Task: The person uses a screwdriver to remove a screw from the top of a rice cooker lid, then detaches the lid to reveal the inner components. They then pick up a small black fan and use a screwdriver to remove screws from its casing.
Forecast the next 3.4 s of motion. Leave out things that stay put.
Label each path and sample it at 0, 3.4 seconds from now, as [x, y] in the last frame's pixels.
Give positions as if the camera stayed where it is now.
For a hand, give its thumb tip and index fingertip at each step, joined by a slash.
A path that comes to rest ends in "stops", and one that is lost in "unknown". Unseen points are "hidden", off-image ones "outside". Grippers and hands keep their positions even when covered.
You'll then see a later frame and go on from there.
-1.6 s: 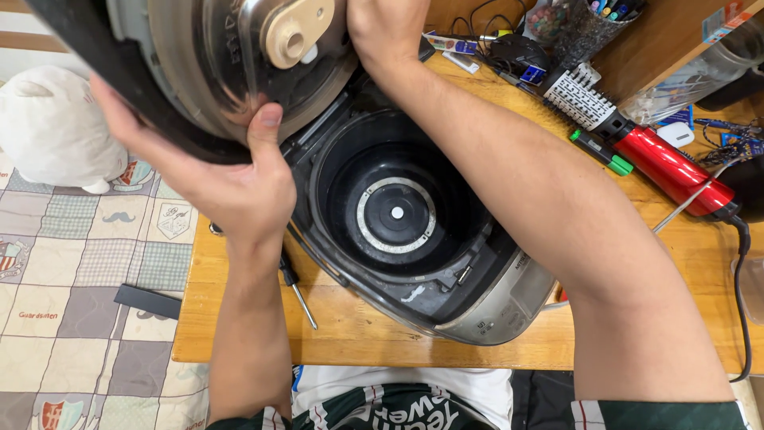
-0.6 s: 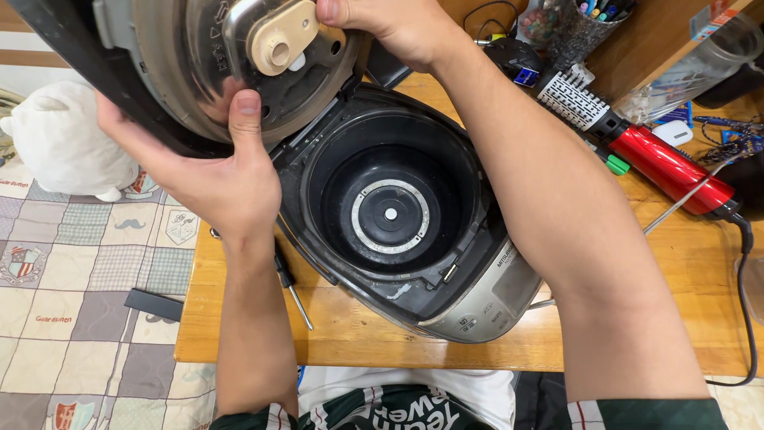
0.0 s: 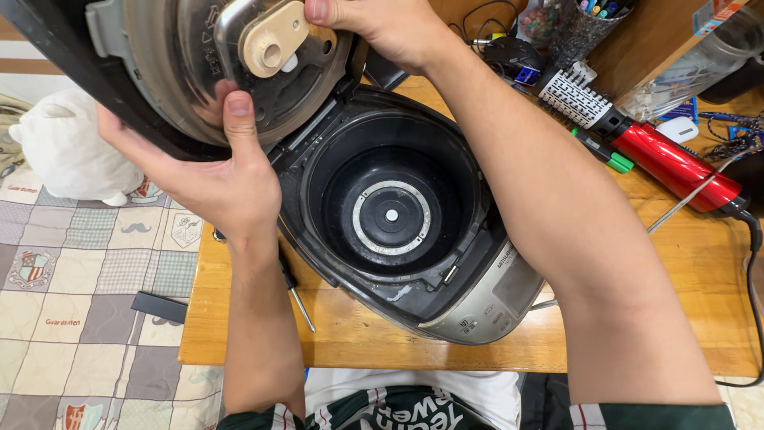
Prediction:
silver and black rice cooker: [382, 203] [334, 209]
left hand: [234, 84]/[110, 86] [144, 43]/outside

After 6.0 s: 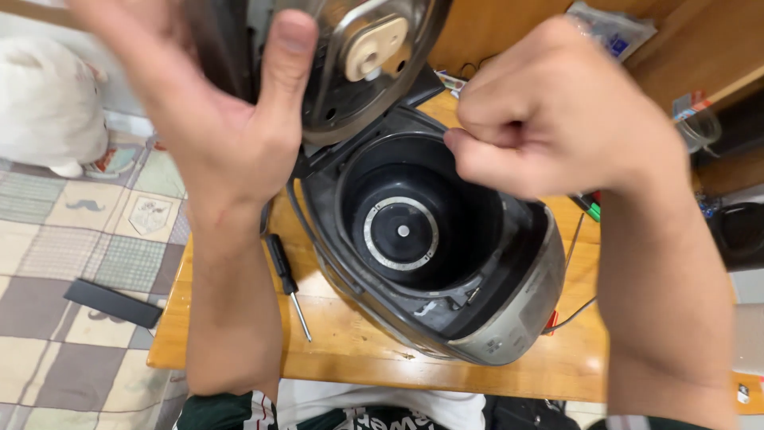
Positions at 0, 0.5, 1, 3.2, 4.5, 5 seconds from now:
silver and black rice cooker: [406, 215] [411, 222] [393, 224] [487, 199] [512, 194] [494, 138]
left hand: [290, 19]/outside [348, 63]/[297, 3] [363, 73]/[307, 20] [505, 329]/[517, 234] [541, 248]/[508, 243] [489, 150]/[489, 122]
right hand: [458, 128]/[545, 136] [640, 34]/[666, 7] outside unknown

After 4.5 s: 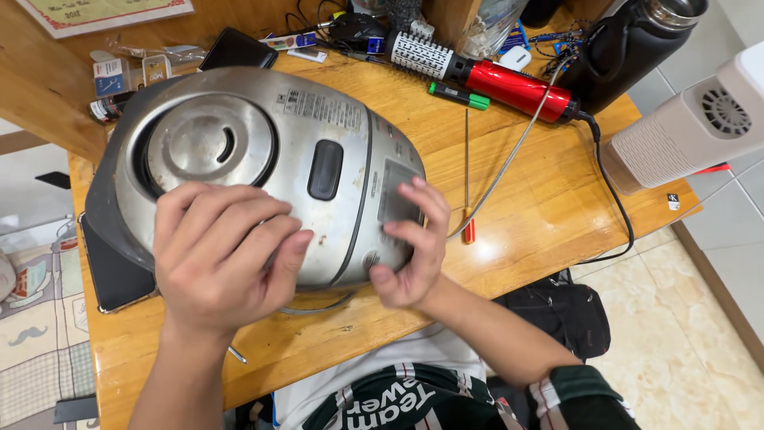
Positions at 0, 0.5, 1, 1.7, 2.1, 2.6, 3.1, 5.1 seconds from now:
silver and black rice cooker: [269, 179] [256, 115] [274, 116] [245, 106] stops
grey power cord: [480, 205] [480, 205] [377, 258] [347, 151] [314, 90] [342, 174] [358, 169] [425, 143]
left hand: [309, 227]/[292, 231] [227, 141]/[233, 104] [239, 97]/[232, 68] [228, 199]/[232, 200] [184, 170]/[170, 175] [257, 236]/[237, 229] [263, 199]/[236, 221] unknown
right hand: [382, 268]/[390, 226] [374, 116]/[384, 93] [391, 275]/[373, 246] [417, 135]/[418, 118] [377, 95]/[383, 91] [386, 147]/[399, 136] [394, 134]/[395, 102] [487, 342]/[491, 305]

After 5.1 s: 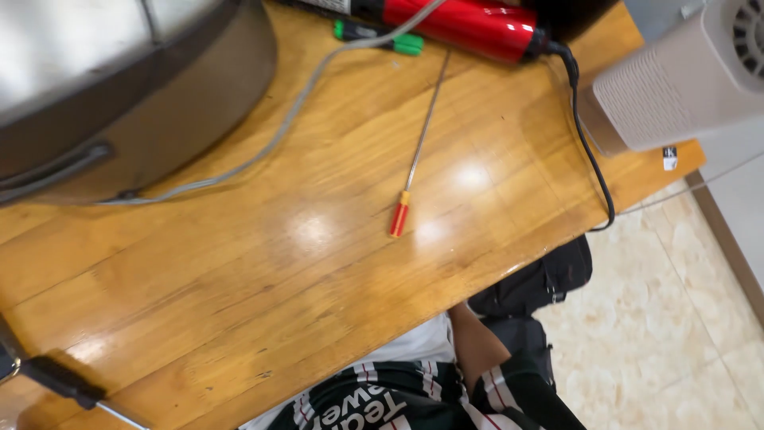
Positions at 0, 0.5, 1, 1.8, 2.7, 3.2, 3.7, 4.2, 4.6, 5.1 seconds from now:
small black box fan: hidden [526, 299] [606, 243] [360, 280] [336, 234] [342, 255] [338, 261] [294, 295] [317, 280] [318, 276]
long red and yellow screwdriver: [407, 189] [407, 189] [407, 189] [407, 189] [478, 112] [505, 108] [498, 24] [304, 64] [260, 87] [261, 124]
right hand: [466, 278]/[470, 240] [542, 311]/[526, 237] outside [474, 190]/[479, 145] [472, 169]/[466, 154] [541, 133]/[531, 97] outside outside [377, 2]/[383, 5] [376, 40]/[382, 26]

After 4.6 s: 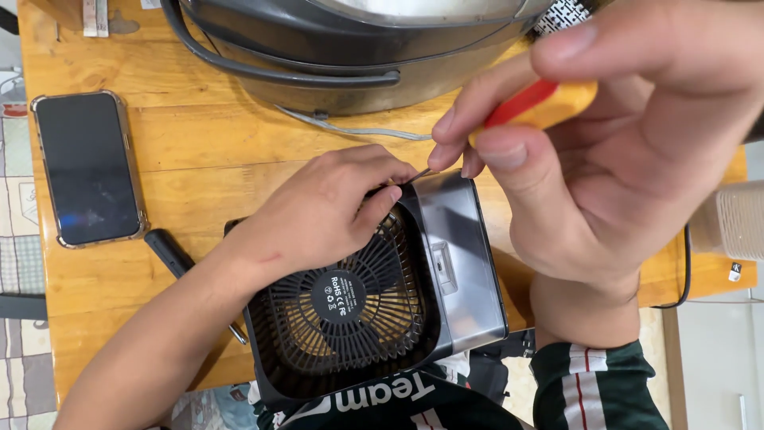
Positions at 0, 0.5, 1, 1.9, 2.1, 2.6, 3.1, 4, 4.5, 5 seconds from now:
long red and yellow screwdriver: [501, 122] [488, 156] [486, 140] [485, 144] [476, 142] [494, 145] [488, 129] [492, 111] [502, 120] [501, 116]
right hand: [633, 95]/[584, 81] [610, 124]/[577, 99] [587, 126]/[568, 93] [590, 126]/[592, 78] [587, 131]/[593, 80] [575, 125]/[595, 69] [551, 132]/[587, 68] [534, 138]/[590, 59] [518, 133]/[586, 46] [503, 138]/[582, 40]

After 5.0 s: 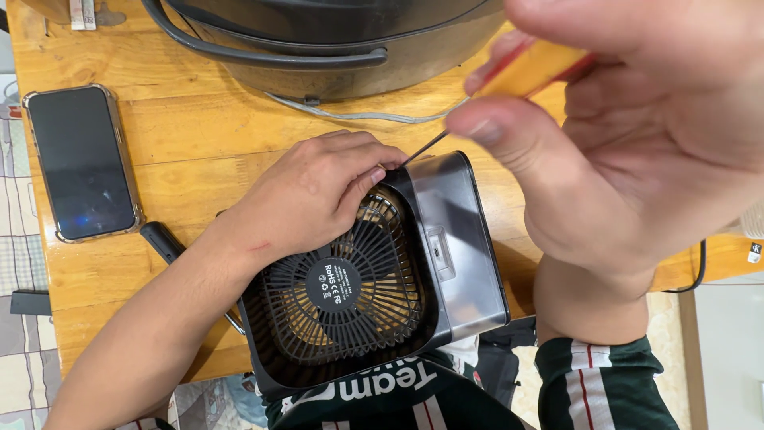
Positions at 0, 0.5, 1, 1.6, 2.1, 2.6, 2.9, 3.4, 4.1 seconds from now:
long red and yellow screwdriver: [487, 92] [478, 89] [476, 108] [479, 103] [486, 81] [480, 72] [478, 99] [483, 91] [512, 73]
right hand: [495, 118]/[575, 8] [492, 114]/outside [460, 125]/outside [445, 119]/outside [501, 86]/outside [513, 76]/outside [514, 76]/outside [521, 67]/[515, 3] [584, 66]/[541, 32]

